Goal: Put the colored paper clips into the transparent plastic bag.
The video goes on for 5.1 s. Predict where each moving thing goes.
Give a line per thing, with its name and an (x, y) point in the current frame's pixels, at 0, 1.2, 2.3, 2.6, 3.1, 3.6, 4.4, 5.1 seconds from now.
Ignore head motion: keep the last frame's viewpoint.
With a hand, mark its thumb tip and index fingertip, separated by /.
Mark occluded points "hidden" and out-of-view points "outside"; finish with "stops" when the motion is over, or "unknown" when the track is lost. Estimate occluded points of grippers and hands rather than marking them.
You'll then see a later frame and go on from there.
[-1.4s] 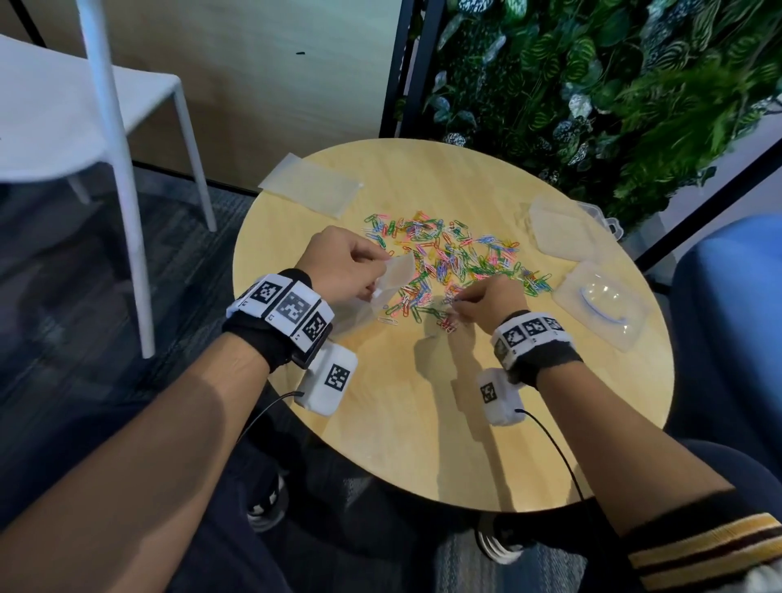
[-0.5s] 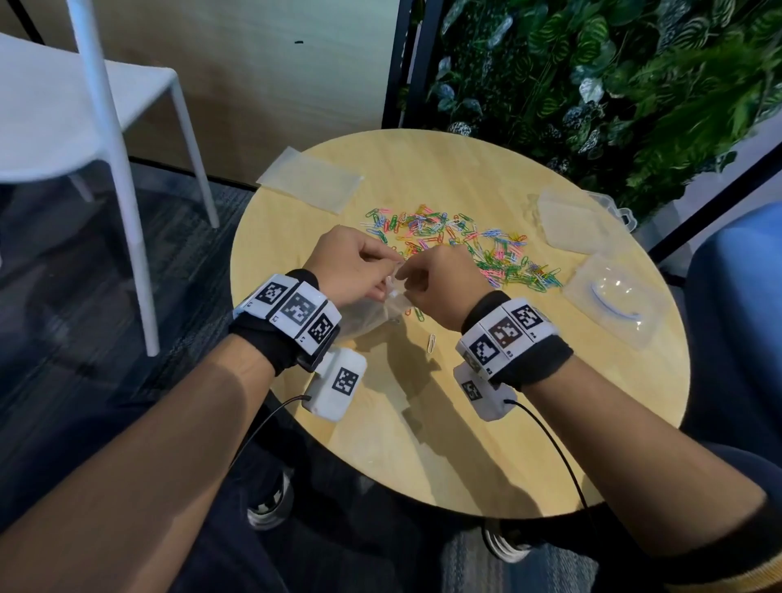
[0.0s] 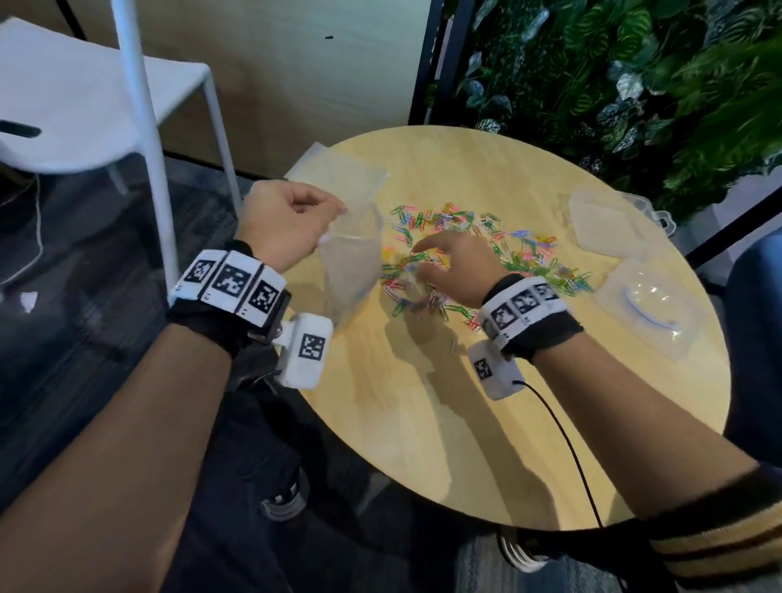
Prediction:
transparent plastic bag: (349, 259) (392, 275) (364, 270) (365, 272) (370, 277) (372, 291) (377, 291) (374, 276)
pile of colored paper clips: (470, 240) (470, 240) (470, 240) (495, 239) (521, 223) stops
left hand: (336, 201)/(344, 207) (402, 247)/(412, 244) (371, 228)/(384, 222) (367, 227)/(380, 221) (382, 237)/(395, 231) (395, 241)/(405, 236) (396, 247)/(410, 241) (376, 240)/(390, 231)
right hand: (424, 263)/(417, 251) (459, 232)/(448, 233) (387, 383)/(366, 346) (435, 309)/(422, 277) (488, 277)/(483, 274) (427, 241)/(423, 233) (427, 269)/(411, 269) (466, 334)/(461, 300)

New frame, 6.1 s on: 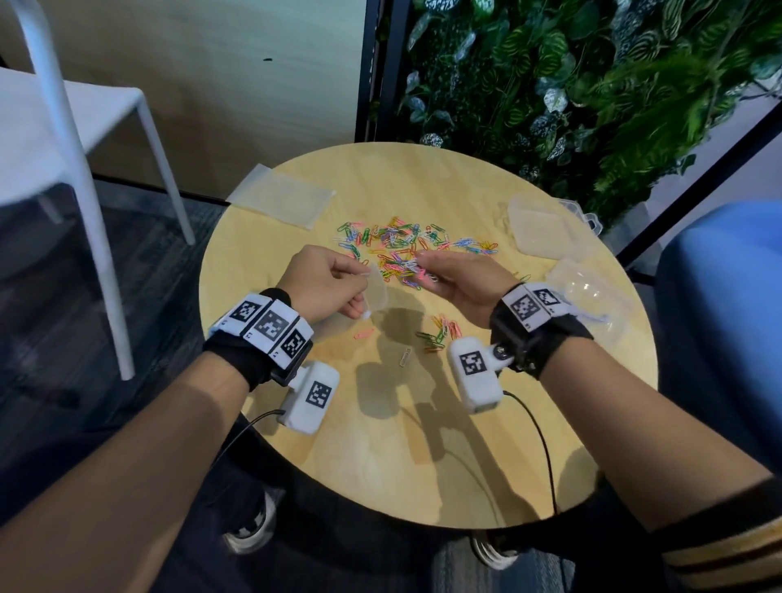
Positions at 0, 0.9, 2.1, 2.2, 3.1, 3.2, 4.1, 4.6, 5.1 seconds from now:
transparent plastic bag: (351, 308) (343, 307) (331, 300) (327, 306) (347, 324) (345, 324) (348, 307) (350, 303) (335, 316)
left hand: (359, 281)/(368, 276) (351, 274)/(361, 267) (337, 271)/(350, 264) (336, 271)/(349, 261) (364, 284)/(373, 276) (364, 281)/(374, 275) (353, 276)/(366, 269) (352, 269)/(365, 262) (358, 267)/(374, 256)
right hand: (422, 262)/(417, 260) (424, 281)/(412, 277) (478, 380)/(468, 367) (474, 381)/(473, 379) (382, 298)/(370, 290) (389, 295)/(366, 285) (444, 288)/(460, 289) (441, 280)/(445, 281) (365, 275)/(363, 289)

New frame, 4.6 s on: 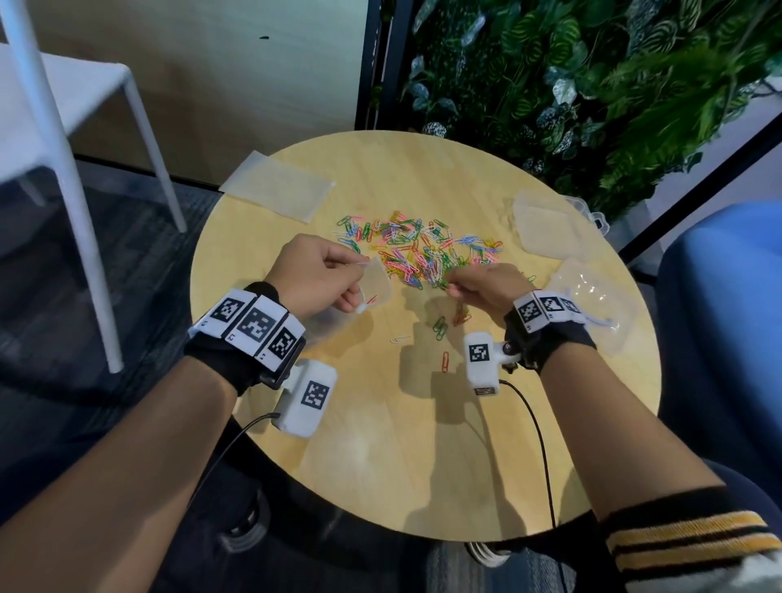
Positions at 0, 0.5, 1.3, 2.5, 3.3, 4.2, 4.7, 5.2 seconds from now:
transparent plastic bag: (351, 306) (334, 320) (248, 243) (376, 276) (370, 292) (369, 276) (371, 279) (357, 296)
left hand: (353, 270)/(367, 263) (360, 268)/(376, 257) (241, 192)/(265, 183) (382, 238)/(392, 241) (393, 243)/(407, 245) (377, 238)/(388, 239) (381, 241)/(392, 243) (377, 240)/(388, 247)
right hand: (445, 282)/(449, 284) (366, 276)/(364, 291) (320, 295)/(304, 271) (422, 229)/(429, 221) (407, 254)/(410, 237) (497, 285)/(488, 288) (500, 237)/(491, 239) (393, 254)/(388, 256)

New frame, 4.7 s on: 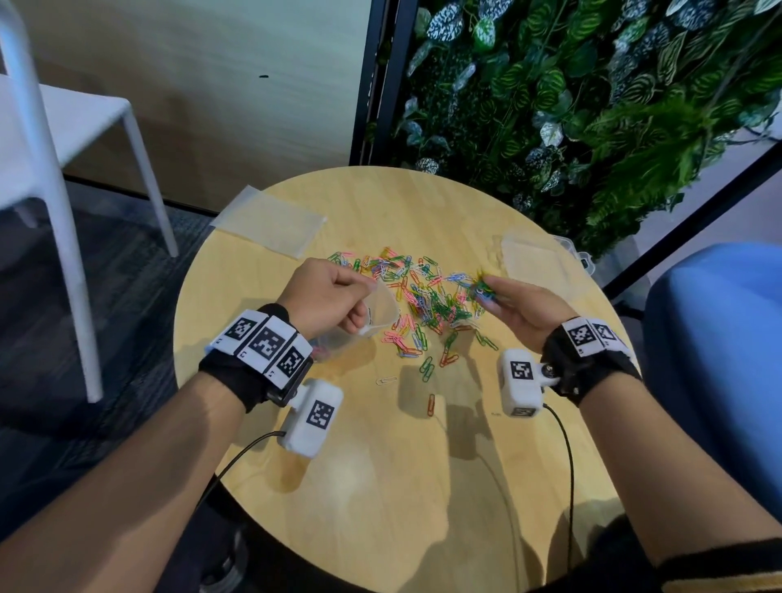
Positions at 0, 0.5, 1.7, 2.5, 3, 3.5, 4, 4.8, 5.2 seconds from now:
transparent plastic bag: (357, 323) (342, 339) (327, 339) (286, 309) (334, 327) (349, 330) (339, 342) (341, 332) (343, 333)
left hand: (368, 285)/(379, 287) (365, 283)/(375, 291) (351, 285)/(362, 286) (294, 261)/(298, 267) (353, 287)/(358, 290) (366, 293)/(374, 297) (368, 295)/(375, 298) (361, 287)/(365, 289) (363, 288)/(366, 291)
right hand: (486, 281)/(478, 282) (380, 297)/(375, 299) (370, 311)/(353, 308) (357, 358)/(349, 321) (439, 357)/(432, 354) (422, 279)/(414, 275) (379, 320)/(373, 319) (396, 404)/(391, 356) (415, 403)/(418, 361)

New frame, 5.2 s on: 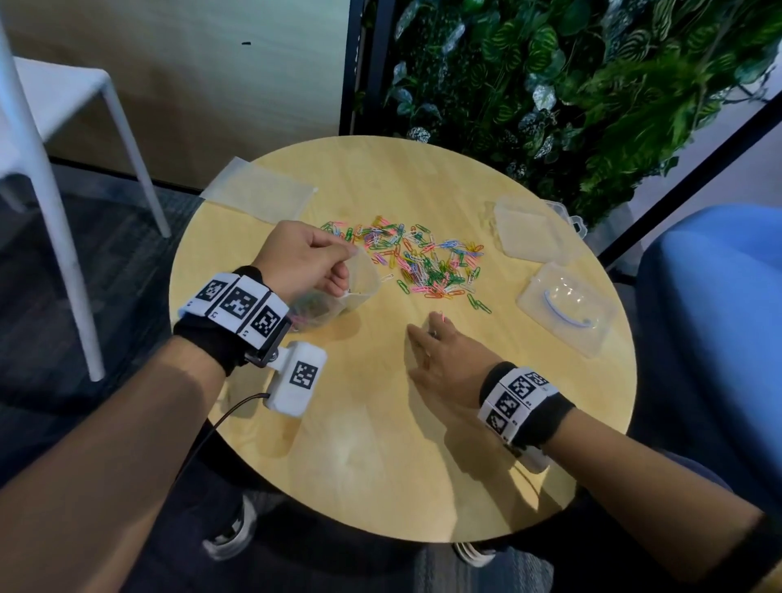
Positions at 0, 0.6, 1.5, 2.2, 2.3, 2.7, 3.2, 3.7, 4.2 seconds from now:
transparent plastic bag: (336, 295) (339, 300) (339, 312) (338, 301) (335, 298) (341, 292) (350, 295) (344, 310) (340, 308)
left hand: (354, 249)/(357, 253) (354, 259)/(358, 263) (370, 265)/(375, 269) (355, 262)/(359, 264) (352, 259)/(357, 263) (358, 252)/(364, 256) (364, 256)/(371, 261) (371, 262)/(377, 265) (369, 259)/(379, 258)
right hand: (410, 364)/(412, 325) (446, 321)/(447, 333) (375, 293)/(368, 294) (436, 311)/(471, 302) (430, 291)/(469, 282) (433, 273)/(441, 269) (447, 240)/(445, 241) (373, 288)/(366, 280) (381, 288)/(364, 276)

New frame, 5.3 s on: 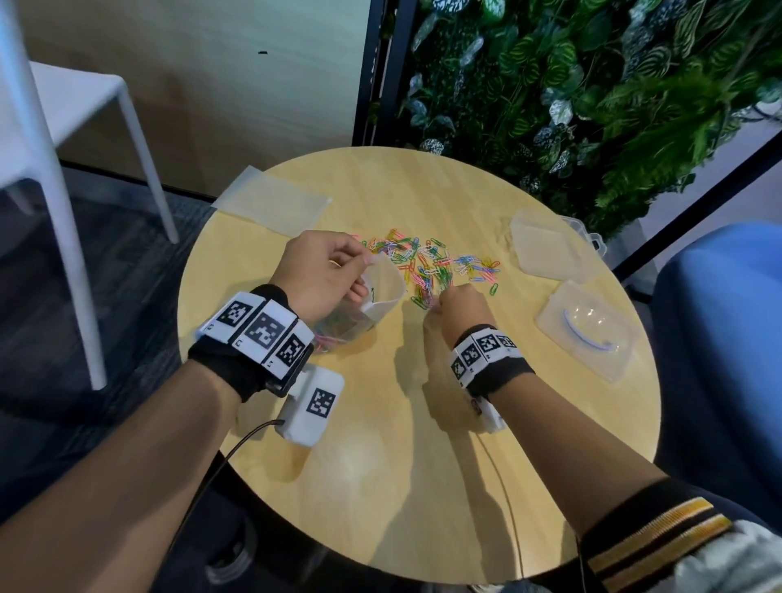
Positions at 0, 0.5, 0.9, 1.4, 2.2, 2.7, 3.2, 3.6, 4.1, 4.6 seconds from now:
transparent plastic bag: (360, 306) (375, 313) (362, 332) (372, 338) (360, 313) (370, 315) (386, 324) (375, 328) (357, 302) (374, 309)
left hand: (367, 258)/(369, 263) (382, 271)/(387, 270) (387, 280)/(392, 284) (394, 285)/(402, 289) (370, 261)/(377, 261) (385, 264)/(390, 265) (404, 268)/(412, 272) (395, 271)/(402, 273) (352, 252)/(362, 251) (382, 262)/(389, 262)
right hand: (451, 309)/(449, 318) (460, 296)/(455, 295) (408, 311)/(409, 307) (409, 320)/(388, 319) (410, 301)/(429, 273) (446, 294)/(449, 294) (419, 296)/(414, 288) (414, 302)/(406, 309) (478, 263)/(484, 245) (455, 302)/(461, 304)

